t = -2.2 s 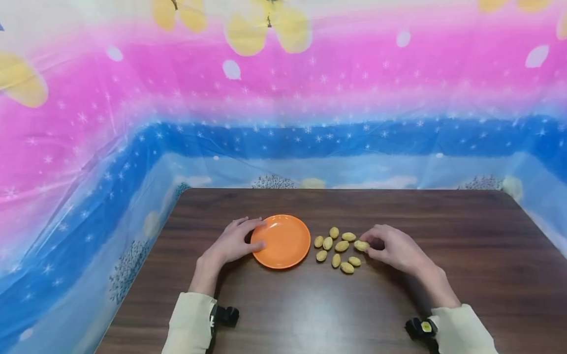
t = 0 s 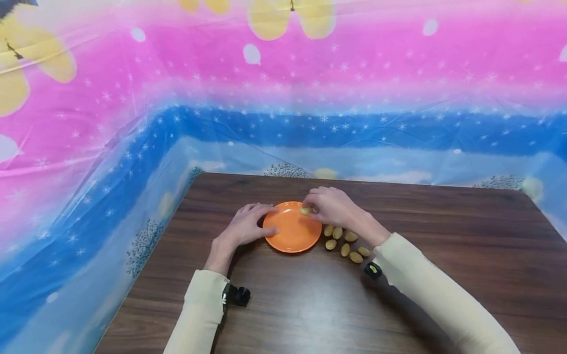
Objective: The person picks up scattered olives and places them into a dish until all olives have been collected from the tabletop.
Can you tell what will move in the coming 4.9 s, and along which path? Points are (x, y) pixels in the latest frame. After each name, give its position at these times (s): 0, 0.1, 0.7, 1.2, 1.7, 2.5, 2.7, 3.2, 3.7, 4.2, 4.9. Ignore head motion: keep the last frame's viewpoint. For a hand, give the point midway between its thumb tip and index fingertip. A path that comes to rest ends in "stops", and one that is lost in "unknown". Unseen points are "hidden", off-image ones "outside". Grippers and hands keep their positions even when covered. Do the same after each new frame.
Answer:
yellow-green olive: (307, 210) (303, 209) (295, 213) stops
yellow-green olive: (344, 224) (344, 224) (344, 224) (344, 224) (344, 224) (344, 224) (344, 224) (344, 223) (338, 218) (314, 213) (292, 215)
right hand: (299, 211) (297, 209) (290, 211) (294, 210) (306, 208) (327, 212) (331, 214) (333, 220) (327, 216) (306, 212) (284, 214)

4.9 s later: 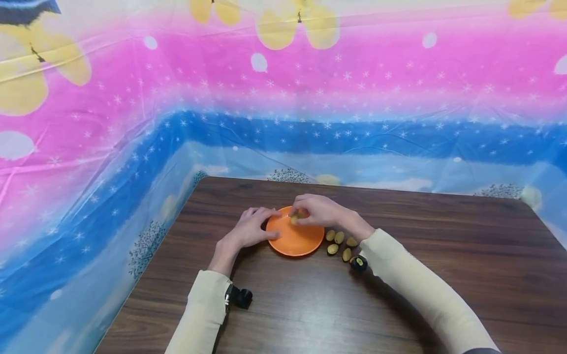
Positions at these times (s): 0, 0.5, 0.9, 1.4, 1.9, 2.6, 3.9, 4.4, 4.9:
yellow-green olive: (361, 233) (361, 233) (361, 233) (361, 233) (361, 233) (361, 233) (357, 227) (343, 221) (331, 217)
right hand: (287, 218) (279, 219) (283, 217) (299, 216) (315, 218) (337, 222) (348, 224) (333, 220) (324, 216)

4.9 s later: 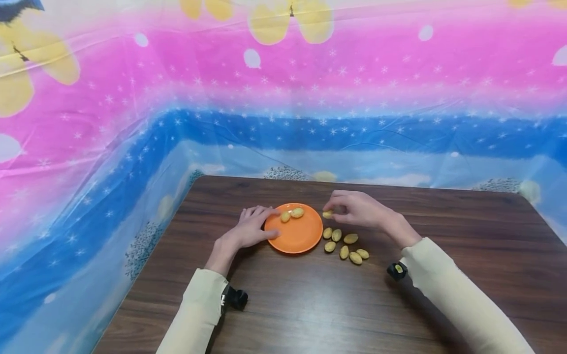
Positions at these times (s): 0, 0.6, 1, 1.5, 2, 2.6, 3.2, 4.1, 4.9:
yellow-green olive: (328, 214) (314, 212) (306, 213) stops
right hand: (321, 214) (307, 212) (300, 212) (297, 216) (304, 214) (316, 219) (326, 226) (340, 234) (341, 234)

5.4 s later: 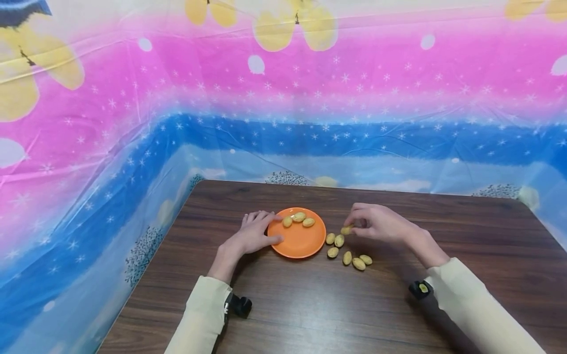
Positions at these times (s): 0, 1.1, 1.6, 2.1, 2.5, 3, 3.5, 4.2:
yellow-green olive: (346, 230) (324, 224) (315, 226) stops
right hand: (339, 228) (315, 223) (308, 224) (307, 224) (310, 223) (319, 225) (326, 229) (329, 237)

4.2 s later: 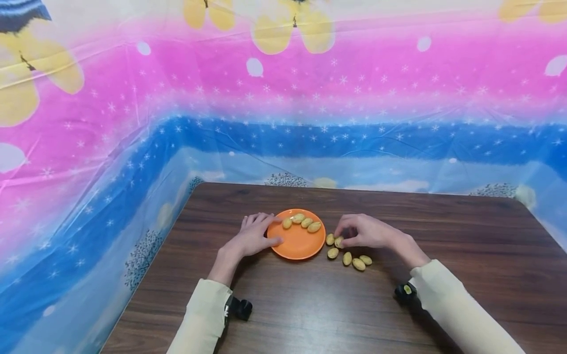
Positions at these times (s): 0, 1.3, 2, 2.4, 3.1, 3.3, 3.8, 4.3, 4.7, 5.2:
yellow-green olive: (338, 242) (329, 233) (314, 234) stops
yellow-green olive: (330, 239) (330, 239) (330, 239) (330, 239) (330, 239) (330, 239) (330, 239) (330, 238) (327, 233) (311, 229)
right hand: (329, 238) (320, 231) (305, 232) (306, 234) (317, 231) (319, 232) (321, 235) (322, 234) (317, 230) (304, 227)

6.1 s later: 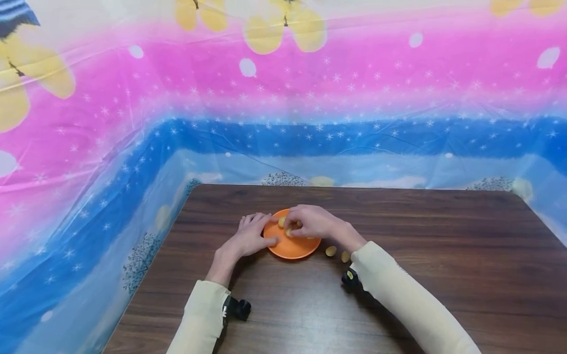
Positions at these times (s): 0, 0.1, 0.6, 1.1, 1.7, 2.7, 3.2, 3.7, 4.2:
yellow-green olive: (330, 251) (330, 251) (330, 251) (330, 251) (330, 251) (328, 249) (315, 237) (304, 234) (295, 236)
right hand: (282, 229) (281, 230) (289, 229) (299, 231) (312, 238) (319, 245) (307, 235) (296, 230) (288, 233)

